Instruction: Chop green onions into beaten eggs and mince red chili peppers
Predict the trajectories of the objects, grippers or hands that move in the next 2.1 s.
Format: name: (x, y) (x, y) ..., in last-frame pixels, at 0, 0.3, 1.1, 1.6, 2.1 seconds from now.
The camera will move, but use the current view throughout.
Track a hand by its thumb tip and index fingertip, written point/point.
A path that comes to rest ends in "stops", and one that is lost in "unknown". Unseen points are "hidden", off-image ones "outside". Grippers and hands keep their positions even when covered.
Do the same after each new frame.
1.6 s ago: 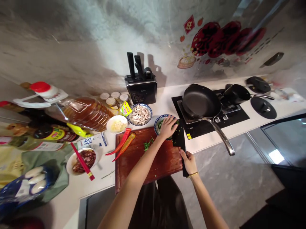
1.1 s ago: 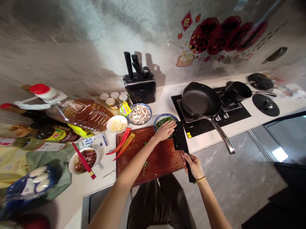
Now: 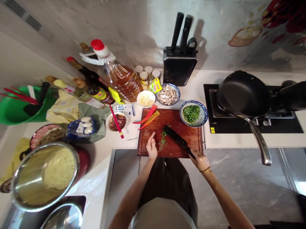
black cleaver: (179, 140) (181, 131) (181, 155) (165, 150) (206, 144)
handful of chopped green onions: (163, 139) (163, 139) (168, 137) (167, 135) (201, 123)
left hand: (153, 139)/(155, 133) (150, 141)/(152, 134) (162, 133)/(167, 127) (165, 134)/(170, 129) (206, 135)/(214, 125)
right hand: (190, 154)/(189, 148) (191, 145)/(191, 140) (181, 168)/(179, 172) (164, 162)/(162, 166) (205, 143)/(201, 148)

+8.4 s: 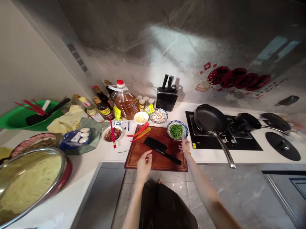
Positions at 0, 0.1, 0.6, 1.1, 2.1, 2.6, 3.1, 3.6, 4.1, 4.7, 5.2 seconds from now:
blue-patterned bowl of green onions: (177, 130) (178, 131) (196, 161) outside outside outside outside outside outside outside (89, 178)
small white egg bowl: hidden hidden hidden outside outside outside outside outside (264, 203) (171, 193) (124, 159)
left hand: (151, 155)/(152, 152) (154, 150)/(155, 148) (189, 166)/(181, 154) outside/(293, 208) outside outside outside outside outside outside (93, 192)/(80, 193)
right hand: (180, 139)/(178, 140) (182, 135)/(181, 136) (204, 173)/(203, 169) outside outside outside outside outside outside/(290, 218) (191, 221)/(180, 211) (123, 169)/(121, 160)

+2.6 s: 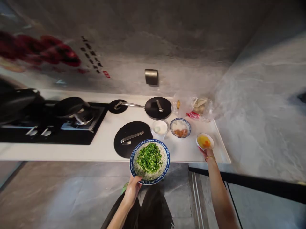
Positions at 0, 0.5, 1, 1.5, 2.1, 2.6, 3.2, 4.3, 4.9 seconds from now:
blue-patterned bowl of green onions: (150, 162) (92, 191) outside outside outside outside outside outside outside
small white egg bowl: (205, 142) (150, 156) outside outside outside outside outside outside outside
left hand: (141, 175)/(140, 166) (78, 217)/(82, 203) outside outside outside outside outside outside outside
right hand: (204, 144)/(206, 142) (142, 171)/(147, 154) outside outside outside outside outside outside outside

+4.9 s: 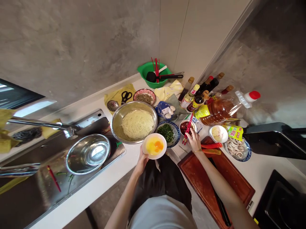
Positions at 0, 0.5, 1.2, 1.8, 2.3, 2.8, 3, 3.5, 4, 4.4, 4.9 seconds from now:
small white egg bowl: (154, 146) (154, 141) (136, 151) (64, 210) (46, 207) (37, 214) (32, 216) (35, 210) (55, 198) (79, 181) (142, 149)
pair of red chopsticks: (188, 128) (194, 129) (136, 120) (87, 154) (82, 155) (75, 157) (71, 158) (70, 154) (73, 143) (113, 163) (185, 146)
left hand: (149, 153)/(146, 142) (147, 149)/(146, 138) (128, 160)/(127, 147) outside/(54, 214) (30, 228)/(37, 212) outside/(32, 220) outside/(29, 224) (24, 228)/(33, 215) (39, 217)/(49, 202) (63, 193)/(75, 180) (135, 156)/(134, 147)
right hand: (188, 139)/(185, 133) (192, 136)/(191, 132) (133, 122)/(132, 114) (82, 154)/(86, 154) unknown

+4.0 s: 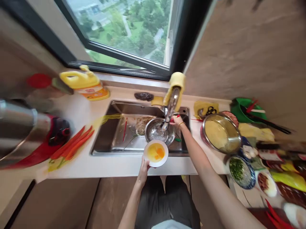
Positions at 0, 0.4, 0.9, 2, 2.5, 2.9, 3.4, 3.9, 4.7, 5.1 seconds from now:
small white egg bowl: (156, 153) (175, 155) (235, 170) (252, 167) (254, 167) (252, 167) (256, 167) stops
pair of red chopsticks: (175, 122) (207, 162) (276, 203) (276, 199) (270, 200) (268, 198) (268, 196) (263, 198) (265, 199) (266, 198)
left hand: (149, 160)/(148, 152) (170, 156)/(169, 151) (235, 174)/(226, 163) (250, 176)/(251, 160) (249, 176)/(255, 162) (250, 178)/(252, 162) (253, 178)/(255, 162) (255, 179)/(255, 163) (254, 177)/(254, 162) (255, 177)/(254, 162)
right hand: (171, 114)/(169, 116) (213, 164)/(209, 166) (291, 216)/(284, 211) (285, 210)/(275, 201) (275, 210)/(269, 200) (275, 203)/(265, 193) (274, 206)/(267, 196) (269, 209)/(263, 199) (267, 205)/(263, 196) (271, 203)/(263, 193)

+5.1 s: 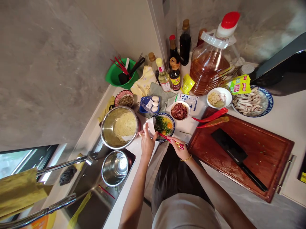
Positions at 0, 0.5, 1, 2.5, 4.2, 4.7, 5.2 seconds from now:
small white egg bowl: (150, 127) (151, 127) (148, 129) (147, 130) (108, 177) hidden hidden
pair of red chopsticks: (171, 141) (169, 145) (170, 143) (173, 146) (115, 176) (112, 177) (123, 177)
left hand: (157, 132)/(147, 124) (156, 135)/(145, 126) (151, 137)/(139, 128) (151, 139)/(138, 130) (111, 176)/(106, 177) unknown
right hand: (174, 140)/(169, 137) (173, 146)/(169, 141) (176, 147)/(172, 142) (178, 149)/(174, 144) (116, 176)/(117, 172) (110, 181)/(115, 175) (124, 183)/(126, 180)

